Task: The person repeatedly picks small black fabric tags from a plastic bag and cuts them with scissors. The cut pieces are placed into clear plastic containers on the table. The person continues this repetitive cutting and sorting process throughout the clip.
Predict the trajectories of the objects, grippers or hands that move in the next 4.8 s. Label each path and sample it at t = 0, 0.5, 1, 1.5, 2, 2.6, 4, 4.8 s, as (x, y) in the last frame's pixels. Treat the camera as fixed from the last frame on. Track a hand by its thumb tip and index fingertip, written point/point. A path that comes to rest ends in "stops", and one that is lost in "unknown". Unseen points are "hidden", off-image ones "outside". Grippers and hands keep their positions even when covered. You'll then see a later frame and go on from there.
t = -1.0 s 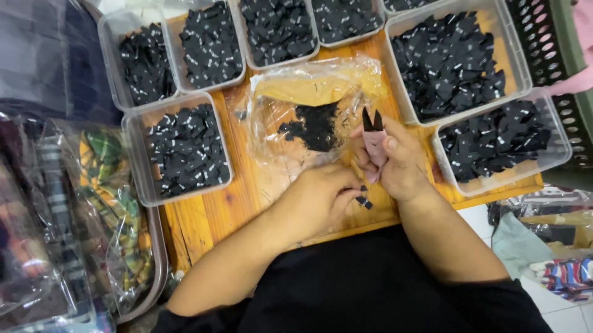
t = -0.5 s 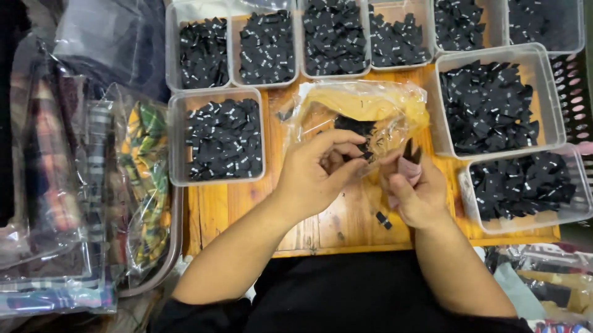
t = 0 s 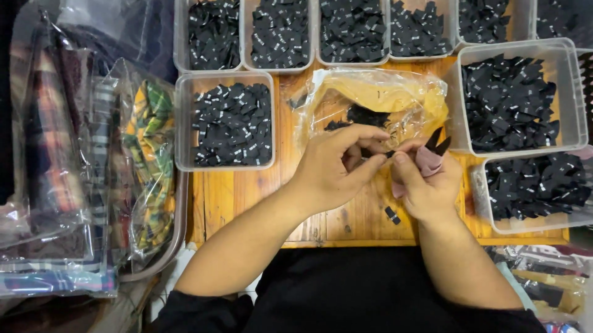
pink thread snips with black blades: (427, 161) (417, 156) (390, 157) (385, 159) (383, 160) (385, 159) (392, 154) (393, 153)
small black fabric tag: (389, 154) (385, 146) (376, 139) (376, 140) (375, 140) (378, 141) (369, 130) (364, 128)
left hand: (383, 157)/(386, 138) (379, 149)/(383, 141) (370, 138)/(374, 132) (375, 140)/(378, 139) (372, 141)/(377, 140) (377, 142)/(379, 141) (364, 130)/(367, 120) (357, 129)/(353, 124)
right hand: (396, 154)/(395, 151) (402, 153)/(391, 145) (399, 160)/(373, 156) (391, 159)/(379, 169) (386, 155)/(375, 160) (388, 159)/(373, 166) (401, 155)/(380, 172) (400, 152)/(377, 169)

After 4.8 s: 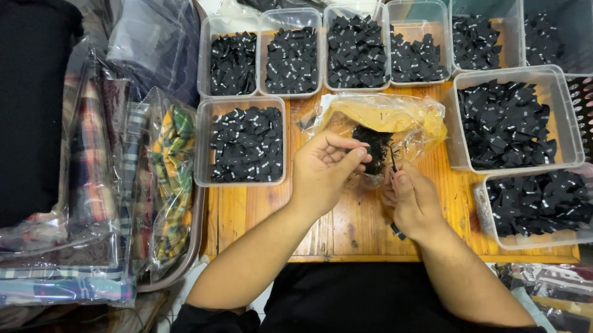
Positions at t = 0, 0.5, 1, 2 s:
small black fabric tag: (367, 150) (376, 157) stops
left hand: (361, 150)/(358, 146) (371, 158)/(369, 151) (375, 160)/(371, 152) (372, 160)/(355, 145)
right hand: (401, 172)/(382, 187) (390, 170)/(374, 179) (389, 174)/(374, 184) (390, 176)/(376, 182)

